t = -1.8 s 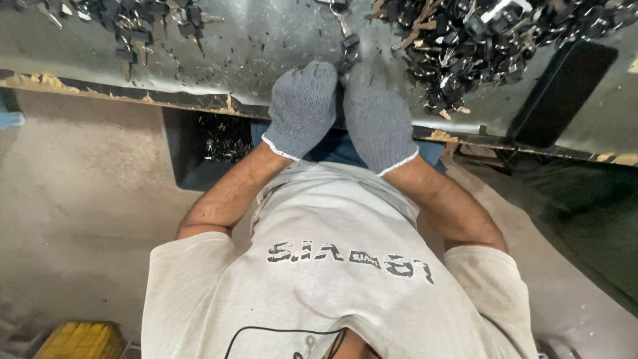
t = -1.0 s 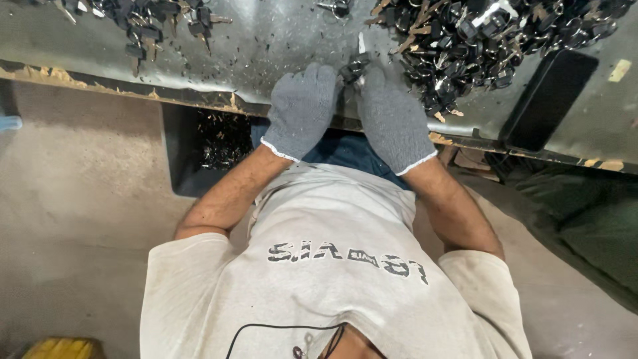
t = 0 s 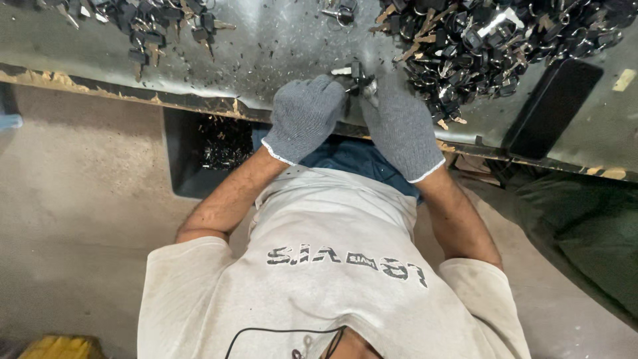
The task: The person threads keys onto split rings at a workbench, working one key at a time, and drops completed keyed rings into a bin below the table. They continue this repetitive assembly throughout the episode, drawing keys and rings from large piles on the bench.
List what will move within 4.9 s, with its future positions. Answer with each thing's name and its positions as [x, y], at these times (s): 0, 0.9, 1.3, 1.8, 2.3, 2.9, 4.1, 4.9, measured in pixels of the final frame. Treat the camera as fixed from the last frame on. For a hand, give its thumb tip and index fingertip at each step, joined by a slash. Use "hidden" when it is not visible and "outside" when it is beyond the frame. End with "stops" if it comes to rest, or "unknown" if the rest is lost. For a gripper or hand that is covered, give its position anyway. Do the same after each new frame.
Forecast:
black-headed keys on a ring: [343, 15] [343, 15] [343, 15] [342, 3] [351, 62] [352, 56] [350, 58] [352, 66]
small metal hand tool: [370, 90] [359, 99] [364, 83] [355, 83] [355, 92] hidden hidden [342, 88]
left hand: [336, 100]/[335, 95] [343, 92]/[336, 87] [343, 93]/[338, 87] [330, 16]/outside [330, 83]/[330, 65] [333, 94]/[337, 76] [325, 88]/[337, 65] [332, 95]/[323, 93]
right hand: [363, 101]/[380, 61] [356, 109]/[369, 73] [362, 96]/[371, 75] [351, 98]/[365, 79] [349, 98]/[367, 59] [354, 97]/[362, 79] [343, 94]/[359, 77] [348, 95]/[362, 72]

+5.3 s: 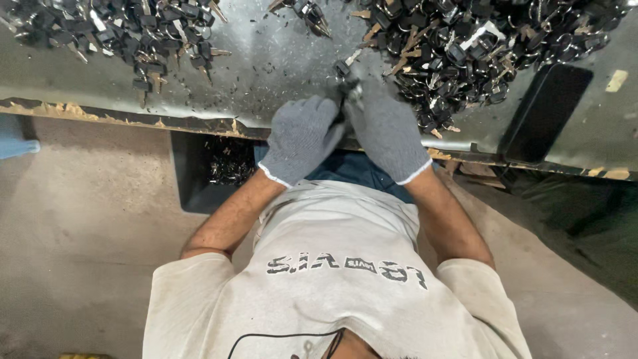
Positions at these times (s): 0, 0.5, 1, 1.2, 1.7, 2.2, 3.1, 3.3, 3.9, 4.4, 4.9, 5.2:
black-headed keys on a ring: [345, 75] [354, 74] [345, 73] [346, 72] [344, 76] [346, 79] [343, 75] [348, 89] [343, 79] hidden hidden hidden
black-headed keys on a ring: [313, 17] [313, 17] [313, 17] [313, 17] [313, 17] [313, 17] [313, 17] [313, 17] [313, 17] [357, 57] [347, 73] [349, 73]
small metal hand tool: [355, 94] [364, 97] [351, 91] [351, 90] [351, 89] [354, 85] [362, 76] [358, 97] [349, 89] [342, 116] [356, 92] [355, 92]
left hand: [337, 129]/[329, 115] [337, 84]/[336, 68] [325, 94]/[330, 77] [327, 99]/[333, 78] [329, 94]/[332, 80] [332, 101]/[338, 82] [327, 96]/[329, 65] [333, 101]/[325, 93] [322, 90]/[314, 92] [346, 60]/[346, 40] [332, 90]/[332, 76] [332, 92]/[334, 79]
right hand: [348, 109]/[362, 81] [354, 111]/[371, 94] [346, 103]/[359, 84] [351, 99]/[364, 90] [351, 109]/[364, 79] [355, 103]/[367, 87] [345, 98]/[360, 76] [353, 112]/[365, 95] [349, 101]/[364, 89] [344, 127]/[352, 103] [349, 103]/[362, 90] [357, 94]/[368, 67]

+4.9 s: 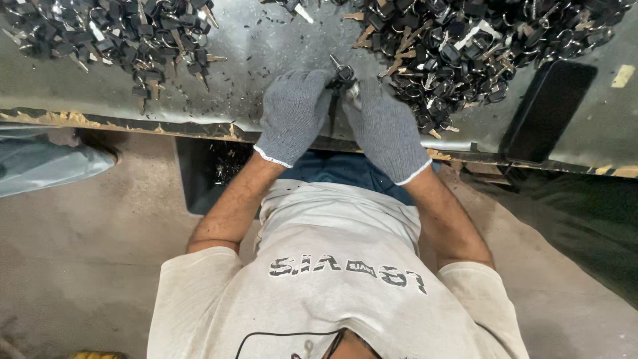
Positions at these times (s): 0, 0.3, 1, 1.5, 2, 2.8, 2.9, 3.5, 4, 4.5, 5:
black-headed keys on a ring: [342, 76] [345, 76] [351, 76] [347, 85] [343, 94] [343, 72] [343, 70] [347, 64] [347, 73] [341, 62] [345, 73]
small metal hand tool: [353, 94] [352, 94] [349, 94] [356, 108] [344, 119] [348, 93] [346, 92] [358, 85] [357, 88] [356, 90] [355, 93]
left hand: [329, 93]/[329, 78] [329, 94]/[331, 81] [333, 109]/[325, 107] [344, 87]/[350, 63] [334, 99]/[338, 79] [332, 96]/[328, 79] [328, 96]/[328, 81] [331, 90]/[335, 68] [330, 97]/[333, 79] [328, 97]/[337, 74] [327, 92]/[324, 86]
right hand: [346, 105]/[359, 91] [353, 95]/[364, 68] [346, 116]/[355, 90] [353, 125]/[363, 85] [346, 131]/[356, 108] [345, 107]/[356, 87] [343, 101]/[357, 72] [356, 99]/[367, 60] [356, 90]/[367, 51] [346, 96]/[357, 79] [354, 106]/[368, 67]

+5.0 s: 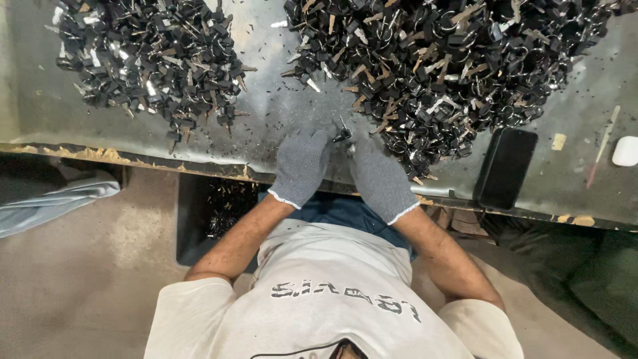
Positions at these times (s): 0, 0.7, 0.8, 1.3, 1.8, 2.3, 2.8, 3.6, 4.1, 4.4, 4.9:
black-headed keys on a ring: [303, 75] [303, 75] [303, 75] [303, 75] [303, 75] [303, 75] [303, 75] [338, 130] stops
left hand: [328, 148]/[326, 143] [324, 153]/[317, 124] [324, 152]/[325, 134] [324, 152]/[331, 141] [323, 152]/[327, 140] [329, 151]/[337, 132] [286, 80]/[286, 32] [327, 148]/[323, 133] [322, 152]/[325, 140] stops
right hand: [351, 160]/[362, 130] [347, 154]/[359, 133] [344, 159]/[357, 142] [348, 154]/[358, 132] [344, 155]/[352, 145] [347, 146]/[348, 128] [344, 160]/[355, 130] [342, 166]/[358, 140] [342, 159]/[351, 138] [342, 155]/[350, 131] [338, 150]/[348, 147]

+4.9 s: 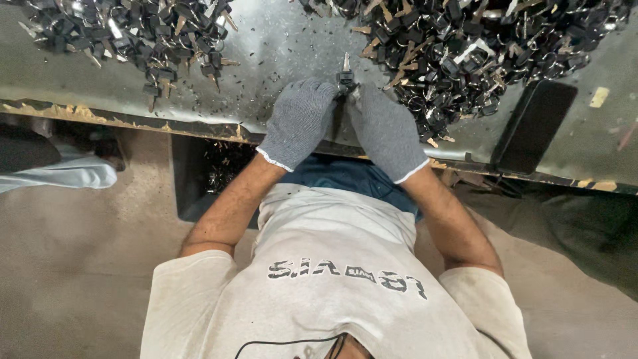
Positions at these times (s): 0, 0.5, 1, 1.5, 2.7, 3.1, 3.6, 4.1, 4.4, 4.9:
black-headed keys on a ring: [346, 82] [347, 101] [349, 88] [353, 85] [351, 84] [355, 84] [357, 89] [350, 78] stops
small metal hand tool: [355, 94] [342, 127] [354, 97] [354, 100] hidden [355, 100] [354, 98] [354, 95] [357, 95] [362, 94]
left hand: [330, 105]/[332, 93] [331, 102]/[358, 78] [334, 99]/[335, 82] [331, 97]/[337, 82] [334, 104]/[342, 78] [334, 106]/[338, 87] [337, 113]/[342, 97] [334, 104]/[340, 89] [333, 102]/[333, 70] [335, 106]/[329, 68]
right hand: [345, 105]/[357, 101] [342, 136]/[356, 120] [349, 114]/[364, 102] [352, 109]/[364, 99] [347, 111]/[352, 101] [351, 116]/[359, 96] [360, 104]/[371, 104] [349, 110]/[357, 100] [354, 110]/[367, 102] [350, 106]/[364, 72]

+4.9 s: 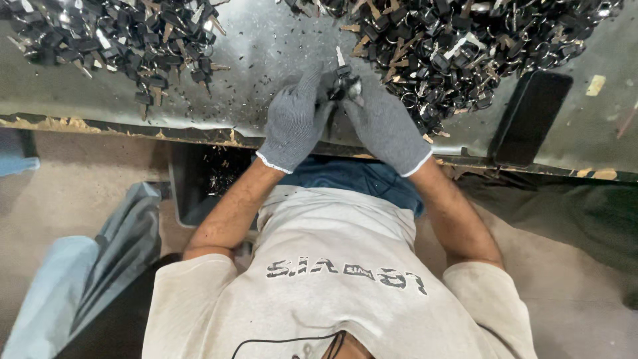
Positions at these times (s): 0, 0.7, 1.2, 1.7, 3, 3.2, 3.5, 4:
black-headed keys on a ring: [342, 82] [341, 91] [345, 95] hidden hidden hidden hidden hidden
small metal hand tool: [355, 92] [347, 103] [342, 111] [350, 103] hidden hidden hidden hidden
left hand: [328, 106]/[320, 67] [327, 113]/[323, 108] [331, 117]/[326, 115] [276, 58]/[265, 52] [325, 108]/[331, 90] [328, 101]/[329, 79] [328, 104]/[329, 92] [323, 103]/[329, 70]
right hand: [344, 105]/[355, 70] [353, 116]/[363, 108] [342, 125]/[353, 114] [349, 116]/[359, 90] [349, 103]/[364, 72] [346, 106]/[356, 87] [355, 103]/[364, 81] [348, 105]/[356, 75]

